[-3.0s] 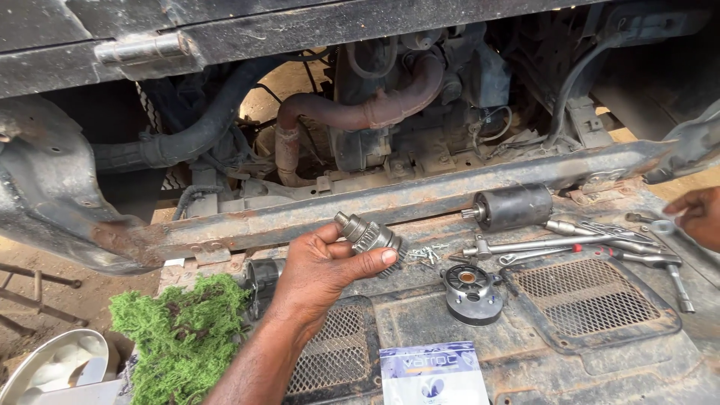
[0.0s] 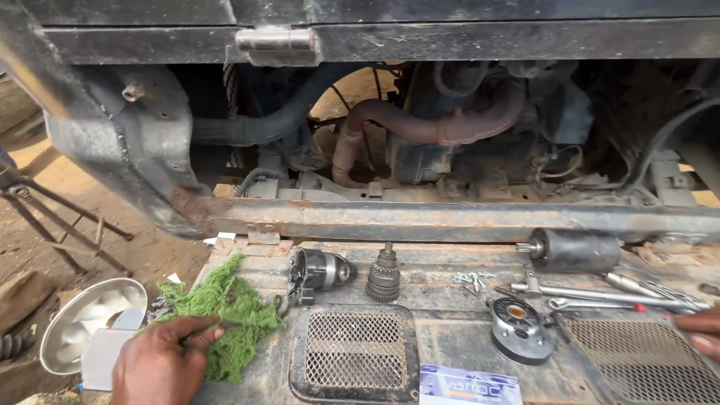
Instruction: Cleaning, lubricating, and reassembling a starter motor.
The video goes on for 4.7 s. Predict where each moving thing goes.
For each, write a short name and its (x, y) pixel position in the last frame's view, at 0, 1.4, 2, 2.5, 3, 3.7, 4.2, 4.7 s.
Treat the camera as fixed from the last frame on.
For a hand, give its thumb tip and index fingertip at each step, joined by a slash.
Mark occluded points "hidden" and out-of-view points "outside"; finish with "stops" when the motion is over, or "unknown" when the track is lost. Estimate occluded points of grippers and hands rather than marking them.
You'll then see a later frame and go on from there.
steel starter drive pinion gear: (384, 276) (384, 268) (429, 244) (430, 237) (431, 246) (411, 235) (394, 242) (412, 256)
green cotton waste rag: (219, 315) (238, 200) (355, 235) (385, 247) (361, 239) (354, 231) (326, 236) (318, 228)
left hand: (217, 329)/(211, 320) (201, 190)/(219, 165) (361, 226)/(358, 215) (385, 244)/(388, 209) (373, 237)/(392, 201) (372, 240)/(401, 218) (348, 235)/(377, 212) (324, 216)/(345, 204)
right hand: (676, 341)/(655, 323) (365, 301)/(397, 283) (402, 267)/(413, 251) (424, 289)/(434, 214) (444, 296)/(445, 231) (410, 279)/(400, 218) (405, 294)/(418, 248) (400, 296)/(428, 226)

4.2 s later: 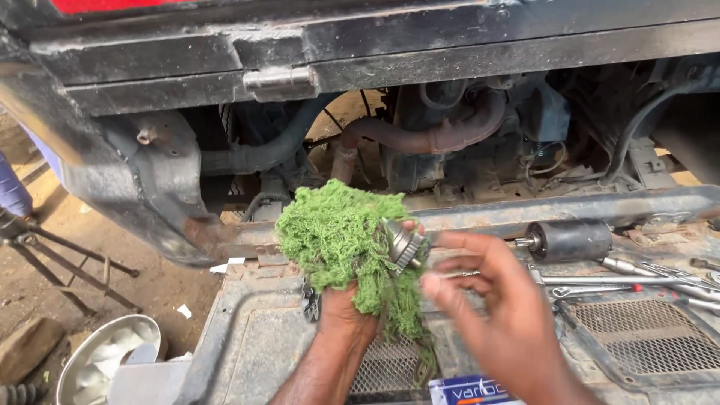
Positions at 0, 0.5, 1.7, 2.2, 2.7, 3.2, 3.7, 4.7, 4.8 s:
steel starter drive pinion gear: (405, 246) (425, 258) (469, 259) (483, 276) (465, 282) (471, 251) (467, 278) (474, 268) (482, 262)
green cotton waste rag: (343, 247) (331, 241) (404, 270) (395, 288) (403, 281) (384, 268) (385, 280) (345, 250) (295, 236)
left hand: (363, 244)/(386, 219) (336, 229)/(353, 216) (385, 313)/(391, 292) (371, 254)/(387, 240) (362, 247)/(383, 228) (412, 295)/(410, 258) (403, 293)/(406, 252) (373, 269)/(360, 233) (349, 278)/(338, 245)
right hand: (424, 294)/(429, 249) (418, 296)/(435, 228) (453, 301)/(478, 230) (525, 295)/(495, 239) (476, 305)/(481, 266) (506, 280)/(496, 253) (507, 281)/(480, 264) (484, 304)/(514, 271) (491, 299)/(523, 264)

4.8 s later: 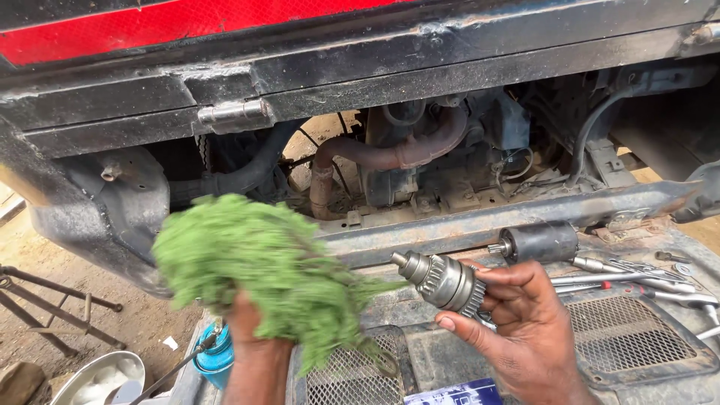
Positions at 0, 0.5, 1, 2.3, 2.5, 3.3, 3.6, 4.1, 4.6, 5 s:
steel starter drive pinion gear: (444, 282) (493, 223) (468, 228) (390, 302) (395, 301) (399, 305) (402, 299) (411, 309) stops
green cotton waste rag: (261, 270) (245, 273) (325, 350) (275, 327) (275, 327) (275, 327) (297, 330) (244, 286) (406, 203) (492, 242)
metal starter motor nose housing: (304, 315) (304, 315) (304, 315) (304, 315) (304, 315) (304, 315) (304, 315) (304, 315) (304, 315) (322, 316)
left hand: (321, 307)/(308, 274) (247, 276)/(204, 264) (336, 357)/(331, 334) (392, 321)/(391, 276) (381, 321)/(392, 278) (380, 323)/(383, 285) (352, 333)/(328, 279) (235, 283)/(240, 259) (357, 295)/(355, 289) (317, 327)/(327, 296)
right hand: (456, 320)/(484, 282) (532, 229)/(489, 229) (505, 219)/(468, 232) (412, 308)/(411, 294) (416, 307)/(415, 294) (400, 341)/(367, 263) (420, 325)/(406, 288) (389, 304)/(388, 279) (447, 178)/(423, 170) (525, 169)/(501, 170)

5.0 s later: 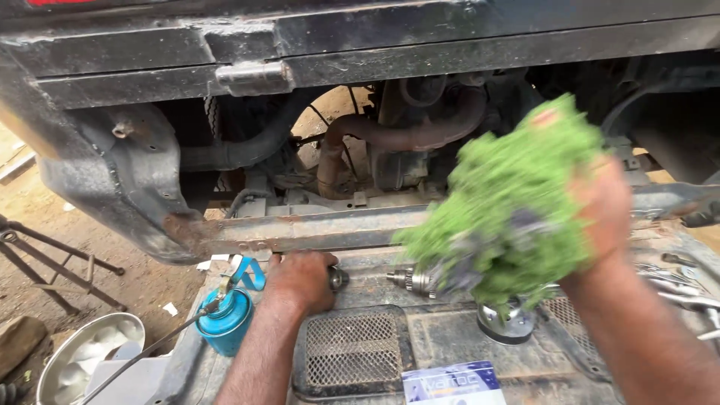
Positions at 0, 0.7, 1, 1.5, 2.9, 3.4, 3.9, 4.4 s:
green cotton waste rag: (512, 208) (394, 304) (397, 320) stops
metal starter motor nose housing: (328, 277) (237, 217) (235, 216) (250, 207) (257, 230) (264, 230) stops
blue oil can with long spout: (226, 321) (226, 321) (226, 321) (234, 320) (343, 284) (358, 284) stops
left hand: (322, 290)/(333, 261) (193, 189)/(224, 184) (181, 193)/(219, 183) (186, 190)/(217, 175) (210, 195)/(234, 194) (218, 194)/(240, 193) (221, 196)/(245, 194) (222, 195)/(246, 195)
right hand: (553, 138)/(526, 141) (366, 305)/(338, 259) (292, 280)/(284, 257) (253, 276)/(245, 261) (374, 234)/(382, 278) (368, 240)/(371, 252) (364, 233)/(368, 249) (363, 235)/(363, 251)

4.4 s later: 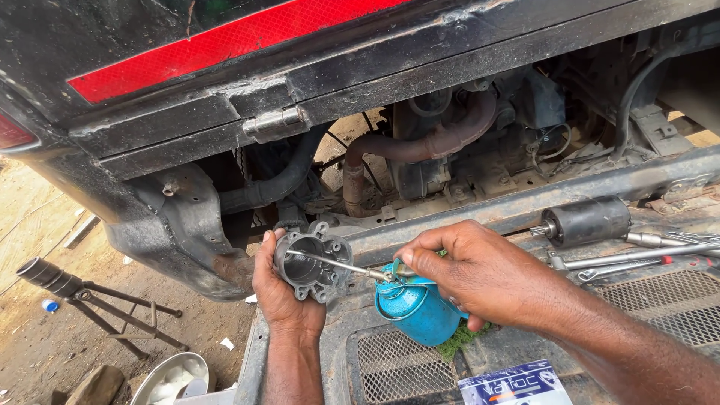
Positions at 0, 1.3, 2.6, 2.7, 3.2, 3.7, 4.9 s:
metal starter motor nose housing: (312, 261) (312, 263) (169, 265) (158, 261) (321, 226) (362, 228) (381, 240)
blue oil can with long spout: (416, 305) (413, 314) (391, 282) (350, 295) (357, 317) (306, 336) (306, 336)
left hand: (265, 235)/(285, 231) (265, 238)/(284, 233) (122, 297)/(132, 261) (116, 302)/(125, 259) (284, 263)/(297, 213) (354, 267)/(323, 218) (354, 269)/(344, 225)
right hand: (402, 253)/(404, 268) (396, 263)/(395, 253) (382, 267)/(382, 261) (352, 283)/(348, 274) (360, 318)/(354, 291) (566, 265)/(553, 222) (465, 297)/(457, 261)

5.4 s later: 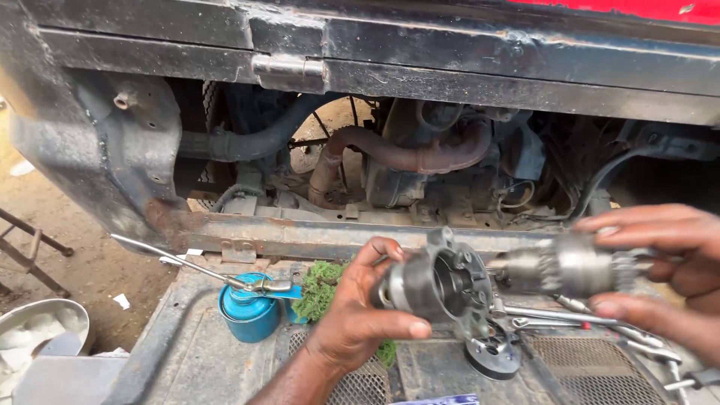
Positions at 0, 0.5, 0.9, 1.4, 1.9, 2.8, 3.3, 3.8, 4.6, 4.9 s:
steel starter drive pinion gear: (568, 268) (471, 296) (479, 294) (481, 299) (484, 324) (487, 330) (489, 349) (453, 326) (444, 324) (445, 321)
metal starter motor nose housing: (436, 286) (431, 302) (439, 304) (439, 308) (446, 323) (449, 328) (453, 340) (436, 318) (431, 313) (430, 309)
left hand: (419, 329)/(403, 256) (450, 357)/(445, 275) (448, 357)/(439, 272) (439, 358)/(437, 271) (439, 371)/(450, 286) (441, 373)/(453, 295) (437, 389)/(462, 314) (444, 366)/(428, 284) (444, 358)/(425, 281) (440, 354)/(420, 277)
right hand: (595, 301)/(598, 241) (479, 339)/(465, 282) (495, 295)/(487, 285) (505, 297)/(501, 293) (511, 334)/(500, 316) (501, 332)/(505, 318) (496, 353)/(500, 341) (464, 344)/(463, 316) (458, 346)/(462, 308) (464, 341)/(467, 310)

